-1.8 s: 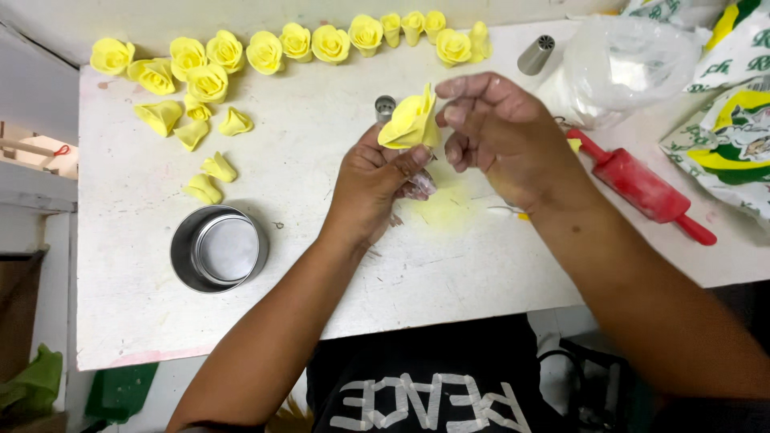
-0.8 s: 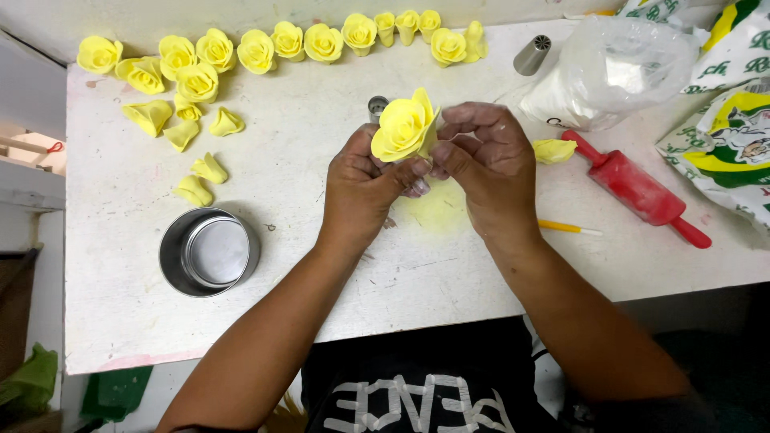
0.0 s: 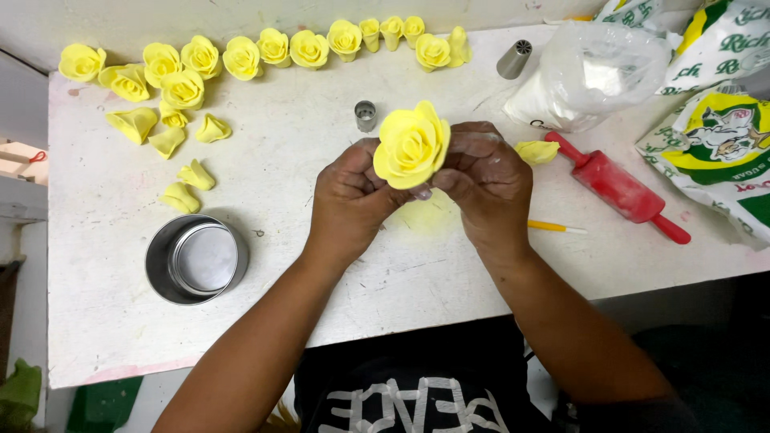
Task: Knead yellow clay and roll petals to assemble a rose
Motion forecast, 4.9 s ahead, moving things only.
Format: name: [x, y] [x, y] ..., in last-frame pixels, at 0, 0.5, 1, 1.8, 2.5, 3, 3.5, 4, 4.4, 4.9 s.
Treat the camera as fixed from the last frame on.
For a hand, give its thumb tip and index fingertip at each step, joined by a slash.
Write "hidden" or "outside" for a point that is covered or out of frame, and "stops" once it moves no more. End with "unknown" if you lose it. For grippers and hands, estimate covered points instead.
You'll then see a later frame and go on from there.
large yellow clay rose: [411, 147] [416, 160] [419, 172] [400, 161] [412, 159] [401, 157] [404, 175] [408, 185] [411, 194] [413, 178]
left hand: [415, 186]/[403, 156] [418, 199]/[409, 162] [423, 211]/[415, 171] [421, 193]/[403, 161] [426, 193]/[410, 154] [421, 190]/[412, 160] [425, 212]/[417, 163] [421, 219]/[421, 191] [431, 227]/[425, 195] [424, 208]/[413, 186]
right hand: [443, 168]/[449, 148] [462, 178]/[462, 145] [457, 179]/[465, 169] [478, 155]/[443, 138] [447, 170]/[409, 157] [441, 179]/[406, 168] [440, 181]/[407, 174] [443, 190]/[406, 178] [443, 189]/[409, 188] [444, 193]/[413, 171]

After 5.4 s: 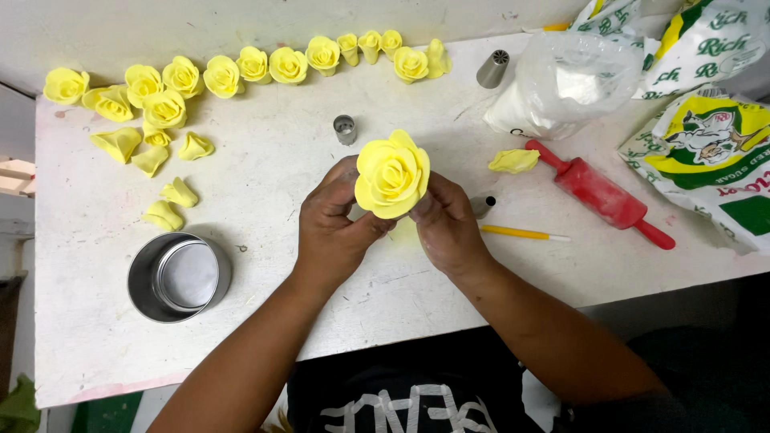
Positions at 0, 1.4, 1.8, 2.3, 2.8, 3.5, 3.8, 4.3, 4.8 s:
large yellow clay rose: [392, 174] [356, 135] [383, 168] [393, 175] [392, 176] [414, 193] [409, 191] [405, 188] [375, 163]
left hand: [397, 205]/[388, 183] [359, 169]/[341, 145] [383, 190]/[362, 156] [385, 187]/[372, 154] [381, 187]/[369, 154] [398, 204]/[391, 179] [398, 202]/[393, 174] [399, 208]/[397, 177] [376, 192]/[362, 163]
right hand: [423, 194]/[396, 186] [389, 149]/[378, 131] [435, 134]/[430, 159] [428, 167]/[432, 173] [432, 166]/[436, 171] [436, 153]/[440, 160] [437, 152]/[439, 160] [440, 142]/[434, 150] [419, 141]/[401, 126]

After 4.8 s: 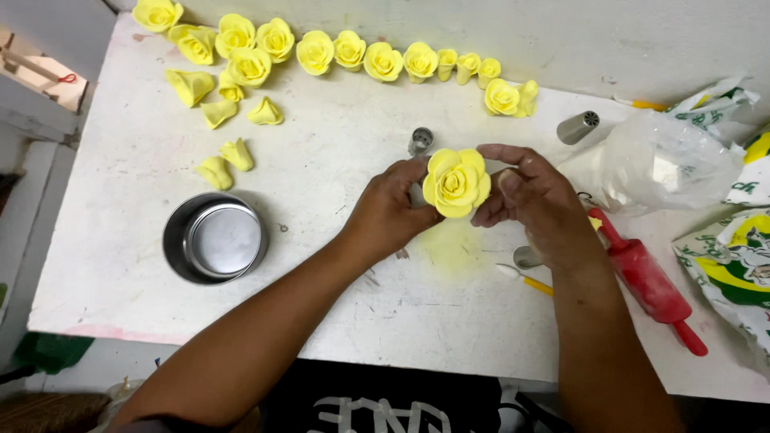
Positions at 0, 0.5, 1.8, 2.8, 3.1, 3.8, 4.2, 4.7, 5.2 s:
large yellow clay rose: [456, 183] [421, 180] [416, 197] stops
left hand: [449, 212]/[442, 178] [424, 211]/[421, 171] [407, 235]/[413, 198] [403, 229]/[408, 195] [403, 227]/[406, 196] [403, 227]/[402, 194] [403, 224]/[401, 197] [364, 192]/[381, 164] [368, 198]/[391, 179]
right hand: [506, 174]/[486, 152] [485, 192]/[479, 138] [457, 198]/[449, 154] [454, 203]/[444, 156] [451, 204]/[443, 156] [449, 199]/[440, 159] stops

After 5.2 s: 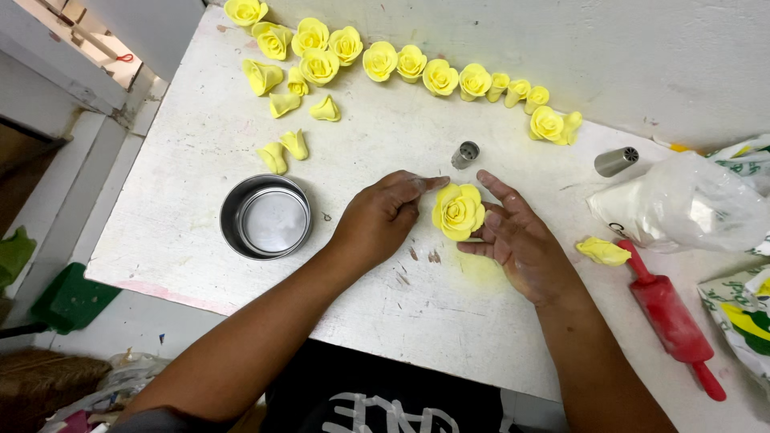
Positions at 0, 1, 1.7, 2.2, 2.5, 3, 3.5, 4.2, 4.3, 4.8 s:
large yellow clay rose: [458, 210] [458, 212] [458, 213] [460, 214] [459, 209] [460, 205] [286, 117] [229, 115] stops
left hand: [417, 199]/[440, 185] [424, 207]/[426, 175] [425, 206]/[428, 176] [421, 205]/[424, 175] [421, 209]/[424, 179] [419, 227]/[425, 195] [146, 94]/[165, 72] [150, 96]/[167, 83] [152, 98]/[168, 85] [145, 104]/[139, 73]
right hand: [491, 212]/[482, 177] [491, 212]/[483, 177] [493, 213]/[484, 177] [496, 210]/[481, 176] [494, 207]/[477, 177] [503, 193]/[471, 172] [270, 82]/[269, 69] [190, 74]/[212, 79] [196, 77]/[216, 79] [198, 81]/[219, 81]

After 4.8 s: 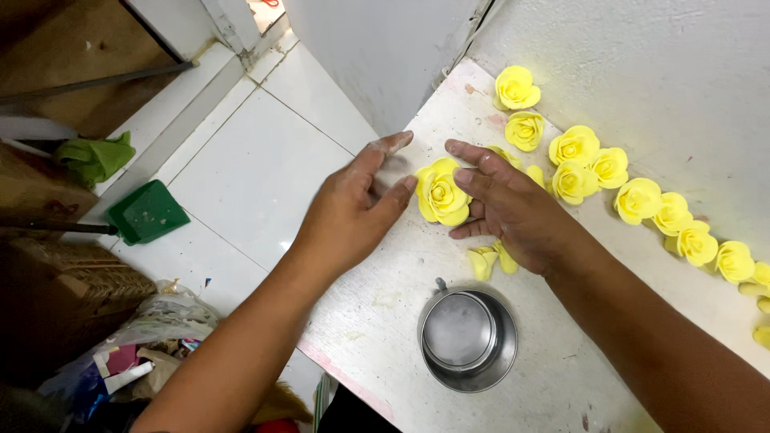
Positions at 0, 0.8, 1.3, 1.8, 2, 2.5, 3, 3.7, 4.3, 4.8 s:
left hand: [405, 187]/[401, 140] [433, 228]/[443, 202] [437, 226]/[448, 189] [387, 176]/[410, 171] [395, 200]/[425, 181] [402, 195]/[430, 178] [387, 194]/[420, 180] [386, 199]/[415, 194] [369, 166]/[389, 135] [378, 161]/[382, 128]
right hand: [459, 173]/[452, 153] [461, 176]/[447, 149] [470, 196]/[471, 148] [549, 249]/[556, 206] [536, 200]/[512, 178] [503, 192]/[475, 160] [491, 194]/[464, 159] [496, 198]/[465, 176] [514, 200]/[529, 214] [613, 412]/[608, 389]

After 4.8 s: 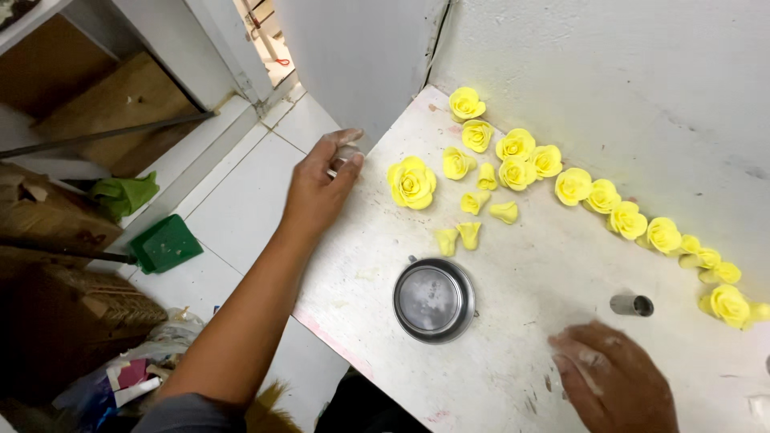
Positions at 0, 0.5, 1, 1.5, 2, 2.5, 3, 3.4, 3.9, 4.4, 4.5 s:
left hand: [357, 157]/[360, 134] [354, 103]/[368, 99] [366, 102]/[359, 107] [351, 89]/[372, 104] [359, 91]/[382, 112] [363, 92]/[387, 113] [364, 92]/[388, 110] [371, 96]/[391, 115] [369, 95]/[390, 114] [535, 319]/[541, 330] [628, 414]/[641, 400]
right hand: [561, 357]/[554, 336] [534, 384]/[524, 360] [543, 371]/[528, 352] [548, 365]/[534, 346] [545, 371]/[533, 351] [547, 372]/[532, 353] [544, 375]/[531, 355] [547, 372]/[530, 354] [538, 386]/[547, 386] outside outside

